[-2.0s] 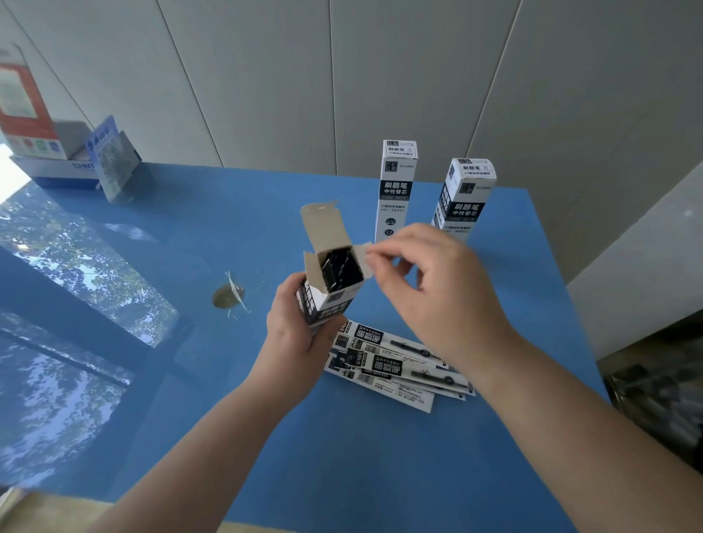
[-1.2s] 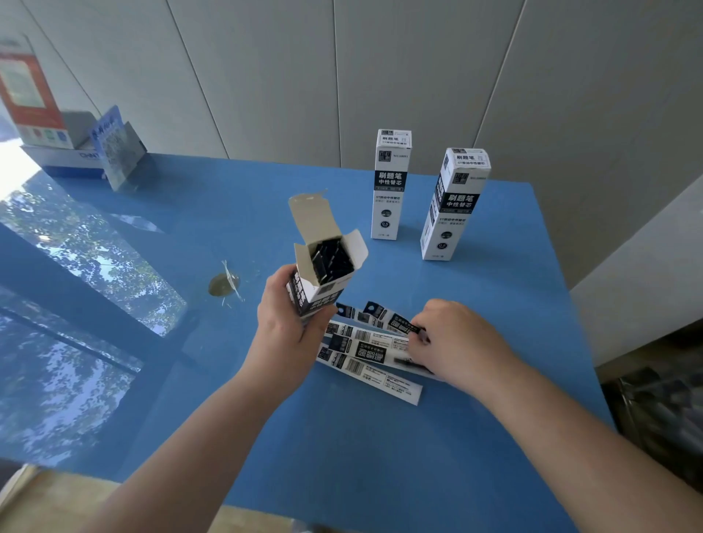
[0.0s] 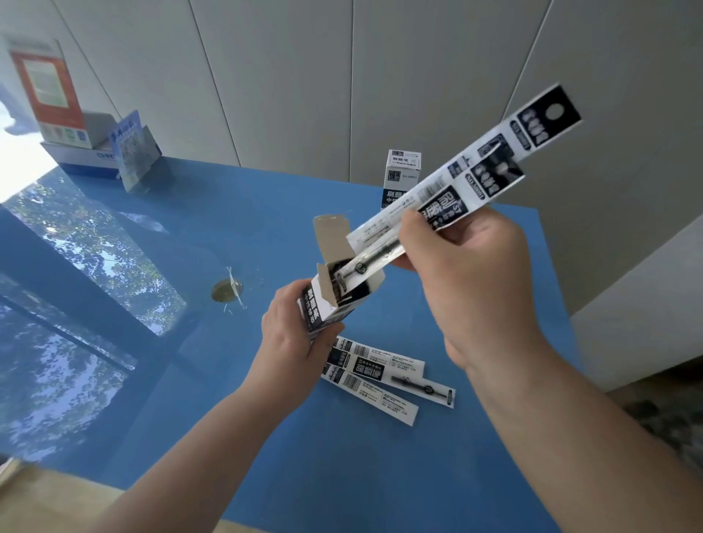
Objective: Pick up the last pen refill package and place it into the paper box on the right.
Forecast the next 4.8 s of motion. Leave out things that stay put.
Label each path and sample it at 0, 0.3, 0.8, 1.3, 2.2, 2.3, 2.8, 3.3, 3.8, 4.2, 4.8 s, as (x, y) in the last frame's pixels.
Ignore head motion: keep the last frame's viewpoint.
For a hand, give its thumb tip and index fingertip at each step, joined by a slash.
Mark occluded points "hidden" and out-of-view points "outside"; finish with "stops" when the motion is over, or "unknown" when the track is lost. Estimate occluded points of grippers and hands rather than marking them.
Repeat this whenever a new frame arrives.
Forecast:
black-and-white pen refill box: (327, 299) (328, 298) (329, 295) (326, 295) (318, 287) (310, 278) (283, 280) (287, 280) (285, 281) (281, 278) (293, 277)
bunch of two pen refill packages: (453, 196) (419, 221) (384, 243) (347, 266) hidden hidden hidden hidden hidden hidden hidden
bunch of three pen refill packages: (380, 377) (380, 377) (380, 377) (380, 377) (370, 364) (370, 363) (367, 351) (348, 373) (348, 370) (350, 363) (384, 305)
left hand: (336, 325)/(318, 285) (335, 323)/(319, 283) (338, 320)/(321, 283) (337, 319)/(318, 280) (328, 315)/(310, 279) (319, 309)/(303, 278) (296, 309)/(275, 279) (297, 309)/(274, 278) (296, 309)/(275, 278) (292, 307)/(270, 270) (299, 312)/(280, 270)
right hand: (409, 218)/(408, 240) (381, 246)/(385, 272) (365, 247)/(368, 260) (341, 273)/(334, 272) (392, 353)/(393, 364) (392, 351)/(395, 359) (393, 351)/(404, 367) (372, 378)/(367, 379) (386, 381)/(384, 387) (399, 380)/(395, 382) (383, 332)/(395, 324)

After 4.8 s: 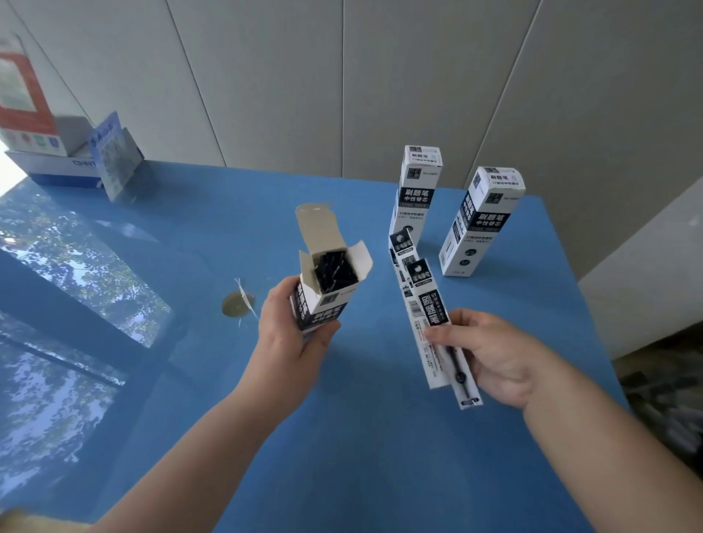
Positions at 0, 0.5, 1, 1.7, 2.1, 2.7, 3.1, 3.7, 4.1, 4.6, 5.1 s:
black-and-white pen refill box: (323, 290) (343, 287) (357, 291) (356, 291) (361, 293) (363, 299) (363, 300) (369, 300) (373, 298) (377, 300) (377, 306)
bunch of three pen refill packages: (433, 316) (439, 274) (505, 210) (473, 196) (460, 184) (444, 201) (442, 205) (465, 217) (447, 223) (434, 229) (428, 265)
left hand: (330, 325)/(311, 284) (349, 322)/(335, 278) (363, 323)/(349, 277) (364, 320)/(349, 274) (365, 321)/(350, 278) (365, 328)/(354, 286) (368, 329)/(355, 285) (373, 331)/(358, 285) (381, 330)/(364, 284) (384, 332)/(368, 286) (387, 337)/(373, 289)
right hand: (419, 339)/(429, 330) (428, 294)/(416, 287) (458, 223)/(462, 220) (431, 219)/(443, 246) (419, 220)/(434, 239) (402, 242)/(419, 253) (402, 238)/(389, 250) (396, 243)/(404, 213) (388, 252)/(393, 226) (399, 260)/(408, 243) (394, 275)/(402, 271)

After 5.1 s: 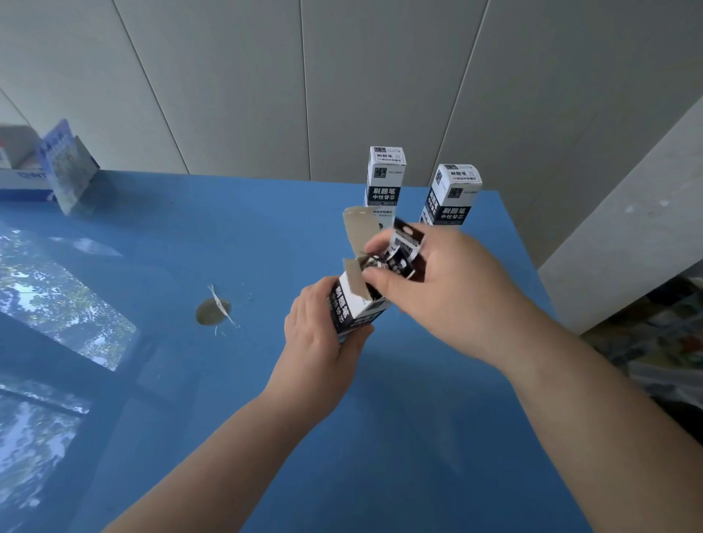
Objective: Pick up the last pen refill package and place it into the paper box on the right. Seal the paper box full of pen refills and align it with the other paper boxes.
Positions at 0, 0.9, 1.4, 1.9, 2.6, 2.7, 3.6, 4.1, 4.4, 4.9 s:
black-and-white pen refill box: (354, 300) (358, 304) (376, 306) (387, 303) (386, 302) (376, 292) (408, 308) (406, 311) (409, 314) (521, 249)
bunch of three pen refill packages: (397, 251) (388, 272) (409, 270) (421, 271) hidden hidden hidden hidden hidden hidden
left hand: (365, 329)/(348, 284) (368, 330)/(354, 289) (380, 331)/(368, 293) (387, 327)/(369, 290) (392, 331)/(373, 278) (387, 326)/(353, 267) (403, 271)/(405, 240) (399, 280)/(402, 286) (395, 334)/(392, 273) (401, 246)/(390, 194)
right hand: (367, 268)/(375, 263) (384, 286)/(397, 307) (395, 283)/(397, 305) (405, 275)/(421, 288) (405, 273)/(408, 283) (431, 249)/(430, 259) (423, 290)/(417, 258) (421, 295)/(414, 270) (414, 327)/(422, 267) (518, 268)/(528, 234)

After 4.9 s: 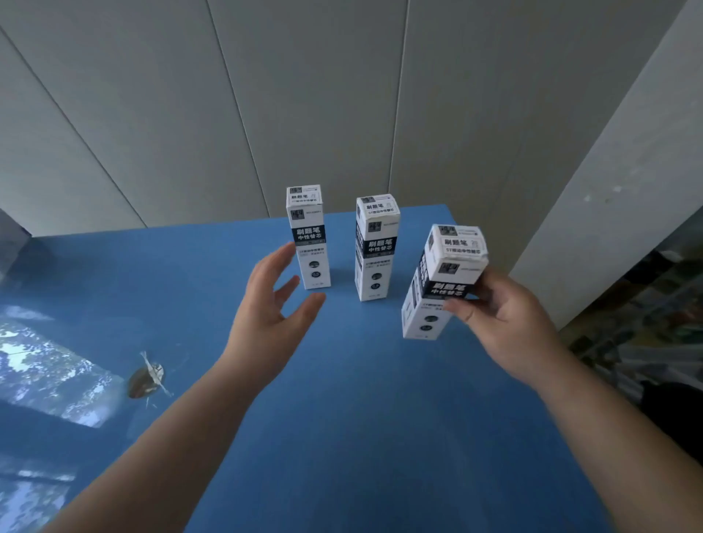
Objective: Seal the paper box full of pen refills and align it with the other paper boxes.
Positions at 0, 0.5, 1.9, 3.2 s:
black-and-white pen refill box: (442, 282) (439, 245) (411, 245) (380, 248)
black-and-white pen refill box: (309, 236) (308, 236) (343, 248) (312, 251)
black-and-white pen refill box: (376, 247) (376, 247) (378, 244) (347, 248)
left hand: (319, 294)/(296, 244) (311, 262)/(305, 209) (343, 265)/(350, 228) (314, 267)/(322, 236)
right hand: (444, 300)/(443, 268) (441, 257)/(437, 226) (411, 259)/(406, 226) (383, 262)/(378, 230)

